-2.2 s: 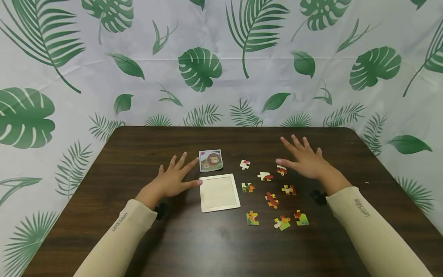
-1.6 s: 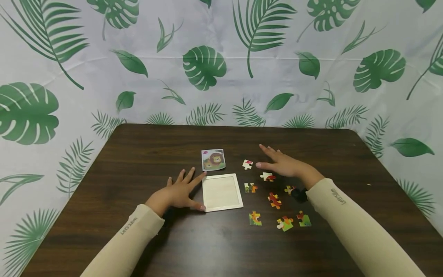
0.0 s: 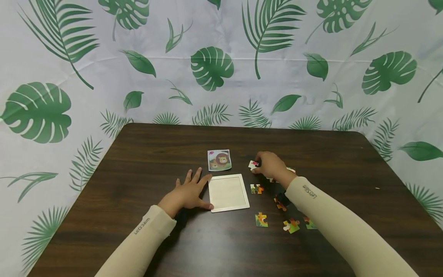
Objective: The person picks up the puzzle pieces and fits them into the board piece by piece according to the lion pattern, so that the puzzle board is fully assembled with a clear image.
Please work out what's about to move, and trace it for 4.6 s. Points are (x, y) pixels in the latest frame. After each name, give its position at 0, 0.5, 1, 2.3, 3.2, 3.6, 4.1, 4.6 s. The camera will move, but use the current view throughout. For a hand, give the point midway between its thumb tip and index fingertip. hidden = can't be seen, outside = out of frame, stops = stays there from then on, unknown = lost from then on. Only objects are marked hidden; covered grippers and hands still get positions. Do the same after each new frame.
white puzzle piece with pink mark: (254, 165) (253, 165) (253, 165) (221, 181) (219, 181) stops
right hand: (256, 166) (256, 167) (255, 167) (224, 184) (221, 186) (232, 180) (242, 184) (242, 185)

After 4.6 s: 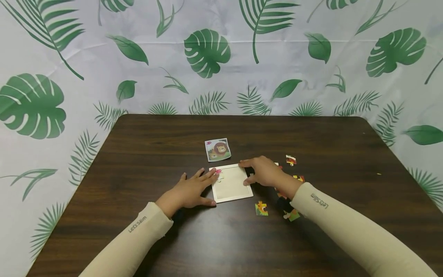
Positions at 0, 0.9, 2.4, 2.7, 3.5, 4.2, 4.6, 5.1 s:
white and dark red puzzle piece: hidden hidden (273, 167) (268, 165) (231, 173) stops
right hand: (242, 174) (242, 175) (278, 170) (273, 168) (234, 172) stops

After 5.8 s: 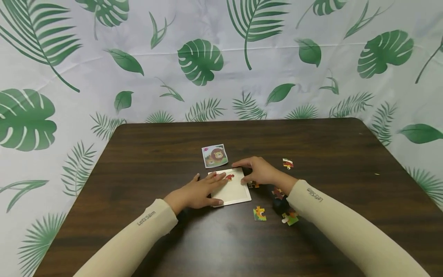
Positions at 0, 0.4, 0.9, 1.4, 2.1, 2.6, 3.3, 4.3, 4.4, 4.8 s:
white, red and yellow corner puzzle piece: (287, 164) (287, 164) (287, 164) (287, 164) (287, 164) (286, 162) (282, 167) (237, 170) (236, 172) (235, 175)
left hand: (229, 190) (228, 190) (228, 189) (215, 184) (214, 185) unknown
right hand: (238, 174) (245, 174) (253, 171) (264, 162) (289, 157) (288, 161) (283, 168) (238, 171) (237, 173) (236, 176)

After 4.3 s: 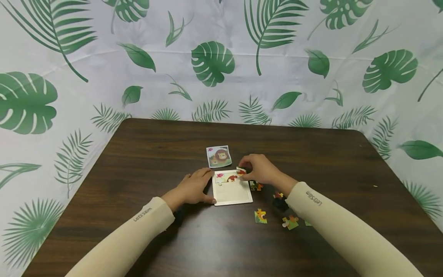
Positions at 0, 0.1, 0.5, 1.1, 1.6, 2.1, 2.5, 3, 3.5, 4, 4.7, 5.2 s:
right hand: (242, 173) (240, 175) (239, 178) (239, 179) (243, 177) (246, 181) (246, 181) (246, 181) (247, 181) (247, 182) (254, 182) (259, 186)

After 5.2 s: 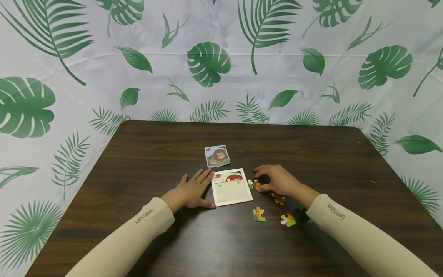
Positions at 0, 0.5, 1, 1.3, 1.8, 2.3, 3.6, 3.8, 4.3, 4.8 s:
green, white and orange puzzle piece: (254, 184) (254, 184) (254, 184) (254, 184) (242, 176) (223, 184) hidden hidden (221, 188) (221, 187)
right hand: (257, 184) (257, 185) (257, 185) (258, 186) (246, 175) (227, 185) (237, 175) (244, 177) unknown

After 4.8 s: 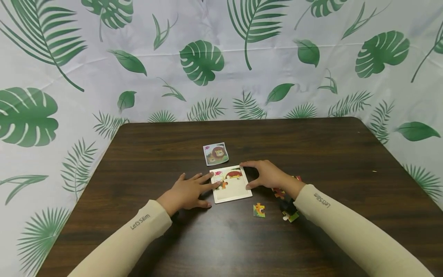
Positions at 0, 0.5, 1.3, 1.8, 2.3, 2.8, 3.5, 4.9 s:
red and orange center puzzle piece: (278, 192) (278, 192) (278, 192) (278, 192) (278, 192) (278, 192) (278, 191) (230, 180)
right hand: (244, 175) (264, 166) (299, 180) (299, 181) (299, 181) (298, 179) (279, 191) (230, 181)

